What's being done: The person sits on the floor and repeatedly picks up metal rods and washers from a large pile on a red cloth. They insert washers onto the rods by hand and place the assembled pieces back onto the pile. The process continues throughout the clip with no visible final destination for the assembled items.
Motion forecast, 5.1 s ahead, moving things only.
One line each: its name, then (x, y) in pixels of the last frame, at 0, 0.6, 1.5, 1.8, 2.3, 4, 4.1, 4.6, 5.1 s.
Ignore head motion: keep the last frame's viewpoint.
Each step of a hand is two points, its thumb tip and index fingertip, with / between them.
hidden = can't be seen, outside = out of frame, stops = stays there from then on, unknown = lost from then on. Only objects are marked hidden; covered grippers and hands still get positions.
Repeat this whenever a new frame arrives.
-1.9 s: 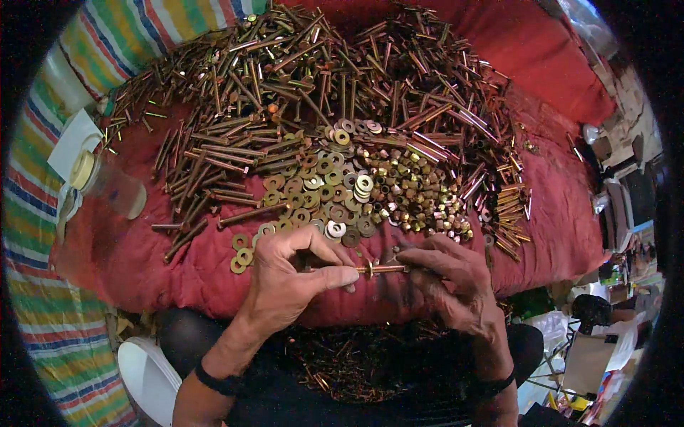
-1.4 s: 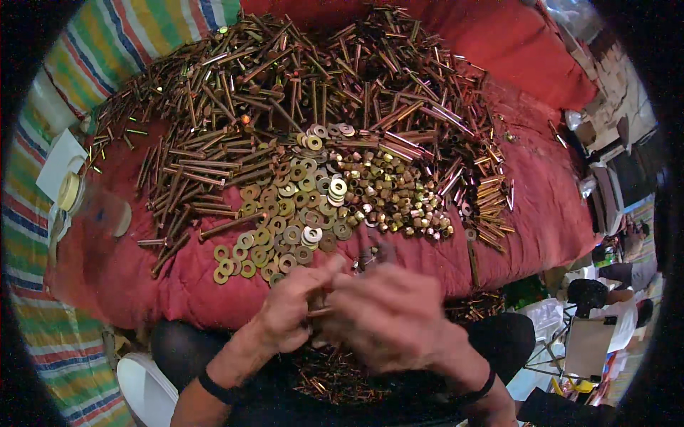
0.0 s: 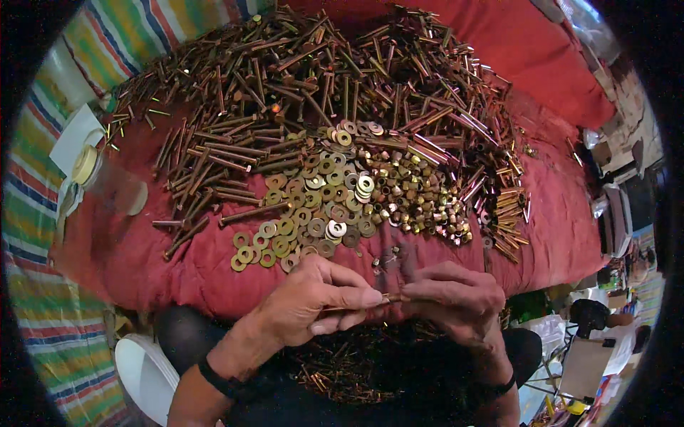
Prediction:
long brass bolt: (358, 305) (371, 300) (374, 302) (371, 318) hidden hidden hidden hidden hidden
long brass bolt: (252, 213) (252, 213) (252, 213) (252, 213) (268, 210) (352, 267) (359, 276) (359, 289) (327, 309)
flat brass washer: hidden hidden hidden hidden hidden (383, 255) (382, 266) (377, 285) hidden
copper-colored metal sleeve: hidden hidden hidden hidden (476, 176) (411, 260) (403, 286) (390, 286) hidden
left hand: (374, 295)/(374, 309) (383, 306)/(381, 297) (385, 301)/(383, 303) (384, 318)/(381, 322) (251, 221)/(260, 196) (349, 272)/(354, 257) (360, 282)/(366, 265) (365, 295)/(365, 284) (346, 246)/(391, 287)
right hand: (407, 310)/(407, 286) (422, 289)/(428, 293) (404, 308)/(408, 280) (403, 310)/(409, 306) (482, 200)/(478, 185) (388, 261)/(394, 259) (386, 288)/(389, 269) (411, 297)/(395, 269) (351, 346)/(326, 320)

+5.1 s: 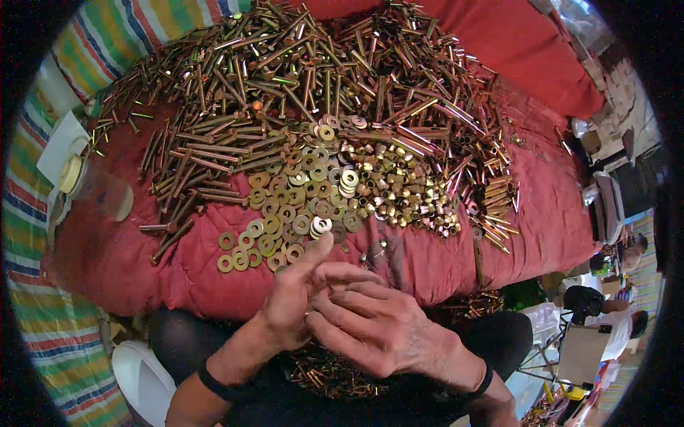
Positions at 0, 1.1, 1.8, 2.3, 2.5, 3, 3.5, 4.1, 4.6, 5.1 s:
long brass bolt: (315, 307) (358, 266) (365, 293) (360, 287) (367, 294) (367, 289) (367, 299) (344, 354) hidden hidden
small brass nut: hidden hidden (397, 287) (395, 282) (401, 290) (397, 282) (391, 294) (357, 376) hidden hidden
left hand: (332, 242)/(380, 282) (355, 270)/(358, 274) (371, 300)/(366, 298) (370, 298)/(363, 290) (375, 304)/(369, 297) (371, 294)/(369, 295) (371, 297)/(373, 301) (343, 301)/(343, 297) (214, 201)/(226, 176) (217, 194)/(227, 183)
right hand: (342, 343)/(315, 318) (407, 250)/(404, 229) (399, 298)/(399, 281) (395, 293)/(399, 266) (399, 298)/(400, 283) (394, 303)/(395, 269) (388, 301)/(395, 280) (472, 246)/(480, 221) (502, 234)/(507, 221) (403, 259)/(398, 249)

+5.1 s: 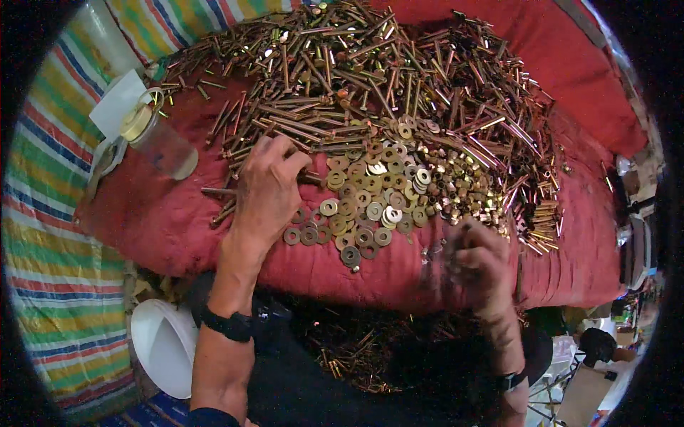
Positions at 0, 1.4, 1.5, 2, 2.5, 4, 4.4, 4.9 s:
long brass bolt: (299, 173) (393, 243) (407, 243) (396, 254) (404, 275) (426, 257) (422, 283) (424, 283)
flat brass washer: hidden (420, 236) (422, 239) (424, 251) (427, 279) hidden hidden hidden
copper-colored metal sleeve: hidden (434, 236) (438, 239) (443, 251) (448, 282) hidden hidden hidden
small brass nut: hidden hidden hidden hidden hidden (459, 251) (443, 283) (452, 283)
left hand: (291, 169)/(304, 160) (394, 248)/(399, 233) (397, 255)/(407, 242) (407, 263)/(412, 250) (408, 282)/(411, 272) (417, 260)/(417, 267) (420, 277)/(412, 297) (427, 289)/(420, 287)
right hand: (459, 259)/(456, 249) (425, 248)/(423, 234) (431, 257)/(429, 234) (450, 270)/(443, 239) (441, 300)/(438, 265) (464, 256)/(461, 237) (444, 299)/(449, 276) (453, 285)/(455, 281)

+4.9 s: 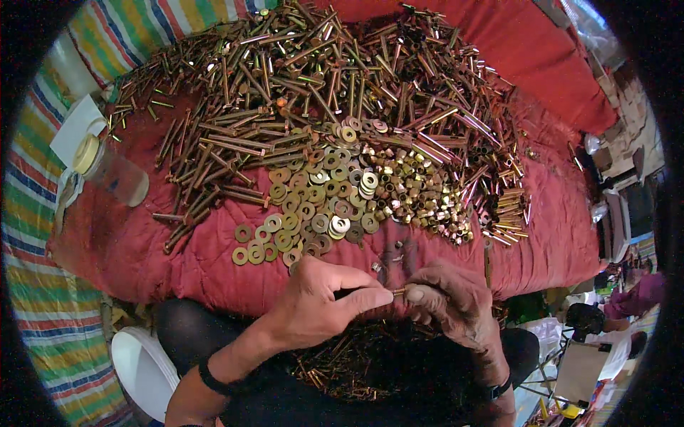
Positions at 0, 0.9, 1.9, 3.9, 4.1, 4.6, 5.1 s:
long brass bolt: (244, 197) (244, 197) (244, 197) hidden (259, 198) (254, 197) (247, 195)
copper-colored metal sleeve: hidden hidden hidden hidden (501, 220) (485, 226) hidden
left hand: (383, 299)/(376, 296) (381, 293)/(374, 310) (381, 295)/(375, 290) (259, 209)/(274, 188) (253, 200)/(270, 175) (259, 184)/(262, 167) (238, 171)/(266, 171)
right hand: (409, 292)/(413, 287) (406, 307)/(405, 280) (416, 289)/(415, 271) (504, 243)/(509, 226) (509, 235)/(511, 217) (505, 206)/(488, 220) (338, 264)/(324, 247)

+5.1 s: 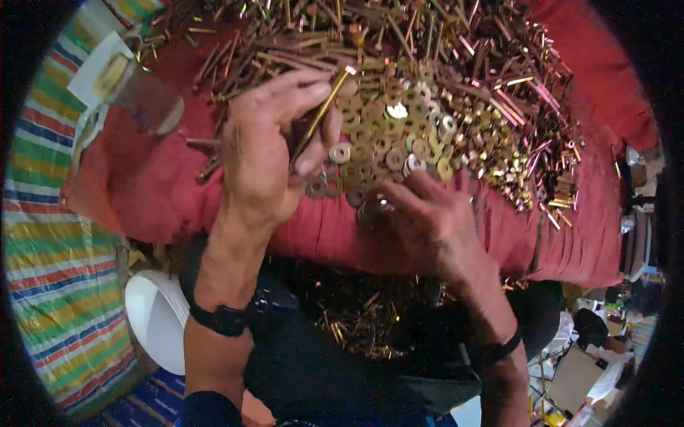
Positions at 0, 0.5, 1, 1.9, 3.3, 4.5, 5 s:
long brass bolt: (323, 112) (392, 158) (429, 208) (440, 191) (451, 218) (456, 189) (438, 203)
flat brass washer: hidden (415, 202) (466, 211) (478, 206) (488, 211) (468, 185) hidden
copper-colored metal sleeve: hidden hidden hidden (516, 192) (515, 211) (504, 174) (446, 200)
left hand: (316, 83)/(345, 90) (398, 155)/(405, 158) (429, 207)/(435, 199) (442, 205)/(443, 181) (436, 231)/(437, 217) (430, 203)/(433, 200) (433, 172)/(451, 179)
right hand: (401, 211)/(390, 189) (420, 209)/(420, 189) (466, 217)/(477, 192) (490, 206)/(503, 192) (486, 214)/(514, 202) (524, 165)/(523, 139) (458, 209)/(470, 164)

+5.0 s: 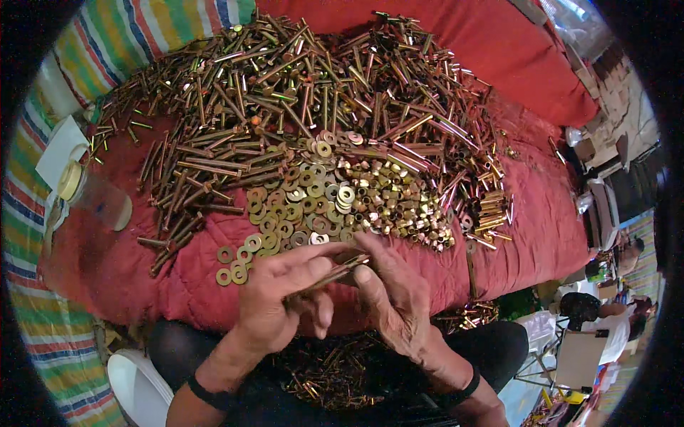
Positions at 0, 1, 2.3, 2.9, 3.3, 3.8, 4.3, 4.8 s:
long brass bolt: (326, 278) (354, 292) (327, 260) (337, 270) (345, 277) (358, 301) (358, 302) (354, 298)
small brass nut: hidden hidden hidden (428, 226) (399, 236) (386, 295) stops
left hand: (321, 250)/(351, 247) (363, 309)/(367, 269) (336, 260)/(339, 248) (334, 269)/(342, 260) (344, 279)/(351, 278) (351, 298)/(356, 309) (364, 310)/(361, 310) (361, 307)/(359, 301)
right hand: (357, 273)/(363, 229) (354, 308)/(353, 284) (429, 237)/(433, 226) (444, 231)/(428, 221) (417, 248)/(400, 234) (390, 307)/(384, 284) (393, 311)/(386, 287) (389, 303)/(396, 278)

